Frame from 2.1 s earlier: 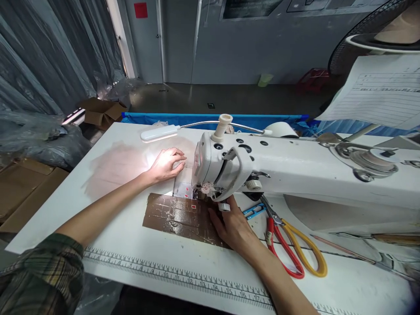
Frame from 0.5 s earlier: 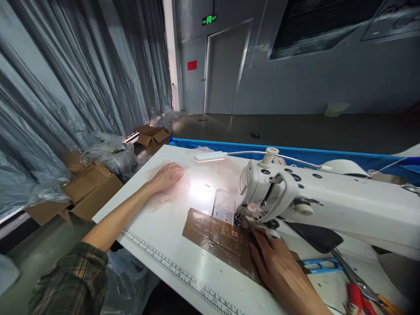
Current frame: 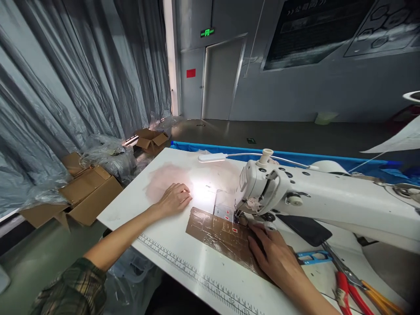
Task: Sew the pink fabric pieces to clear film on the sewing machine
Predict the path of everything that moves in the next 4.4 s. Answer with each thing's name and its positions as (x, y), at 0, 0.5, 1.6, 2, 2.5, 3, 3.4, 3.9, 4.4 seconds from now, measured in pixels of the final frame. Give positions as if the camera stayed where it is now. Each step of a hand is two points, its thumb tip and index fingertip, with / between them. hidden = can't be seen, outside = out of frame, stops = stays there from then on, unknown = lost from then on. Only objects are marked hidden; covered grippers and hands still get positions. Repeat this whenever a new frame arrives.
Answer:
sheer pink fabric piece: hidden (172, 187) (219, 246) (220, 244) (219, 237) (216, 286) (214, 237) (220, 242) (223, 244)
left hand: (189, 197)/(187, 202) (179, 184)/(178, 186) (225, 261)/(221, 260) (209, 213)/(210, 205) (213, 209)/(204, 207) (224, 245)/(216, 251) (189, 203)/(193, 196) (231, 235)/(236, 238) (230, 230)/(229, 235)
right hand: (250, 235)/(245, 224) (250, 235)/(245, 223) (250, 236)/(245, 223) (250, 235)/(245, 225) (252, 232)/(244, 232) (246, 300)/(209, 264) (240, 243)/(241, 240) (246, 235)/(250, 235) (236, 238)/(232, 232)

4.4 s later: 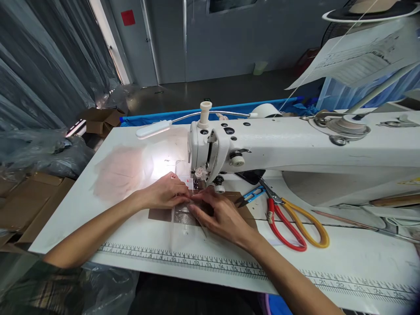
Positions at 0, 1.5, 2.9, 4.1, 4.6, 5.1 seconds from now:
sheer pink fabric piece: (184, 214) (185, 207) (187, 204) (185, 203) (185, 201) (183, 198)
left hand: (188, 199)/(189, 203) (175, 224)/(177, 221) (182, 215)/(183, 214) (183, 223)/(183, 221) (183, 223)/(184, 222) (180, 217)/(186, 197)
right hand: (193, 206)/(191, 199) (202, 203)/(188, 183) (203, 204)/(188, 198) (204, 209)/(189, 204) (205, 214)/(189, 212) (204, 213)/(189, 212)

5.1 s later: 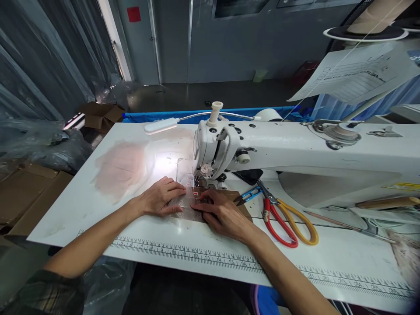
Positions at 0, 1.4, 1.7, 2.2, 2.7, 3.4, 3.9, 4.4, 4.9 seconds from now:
left hand: (183, 212)/(188, 194) (192, 200)/(191, 188) (192, 198)/(193, 183) (193, 198)/(193, 183) (194, 198)/(193, 183) (183, 219)/(186, 216) (182, 209)/(186, 211) (185, 209)/(185, 211) (183, 213)/(185, 214)
right hand: (205, 210)/(190, 208) (206, 207)/(192, 201) (205, 205)/(193, 199) stops

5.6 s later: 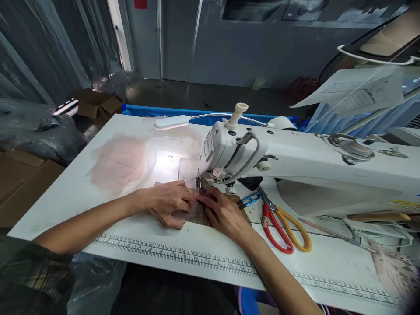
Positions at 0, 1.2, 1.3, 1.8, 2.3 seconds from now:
sheer pink fabric piece: (192, 194) (191, 182) (191, 180) (191, 174) (189, 165)
left hand: (182, 221)/(185, 217) (187, 212)/(192, 196) (188, 211)/(194, 194) (190, 208)/(194, 189) (191, 208)/(194, 185)
right hand: (207, 205)/(196, 197) (206, 200)/(197, 189) (206, 201)/(197, 190) (206, 199)/(198, 189) (217, 190)/(214, 199)

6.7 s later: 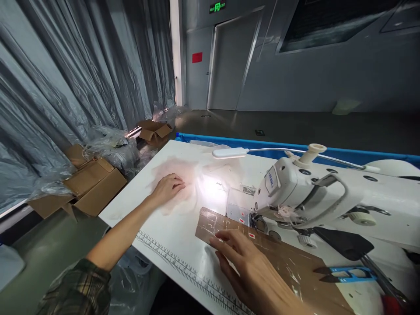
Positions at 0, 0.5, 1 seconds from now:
sheer pink fabric piece: (177, 187) (219, 231) (226, 237)
left hand: (183, 184)/(184, 185) (244, 277)/(239, 269) (186, 193)/(174, 169)
right hand: (223, 251)/(206, 241) (251, 246)/(237, 238) (240, 257)/(231, 251)

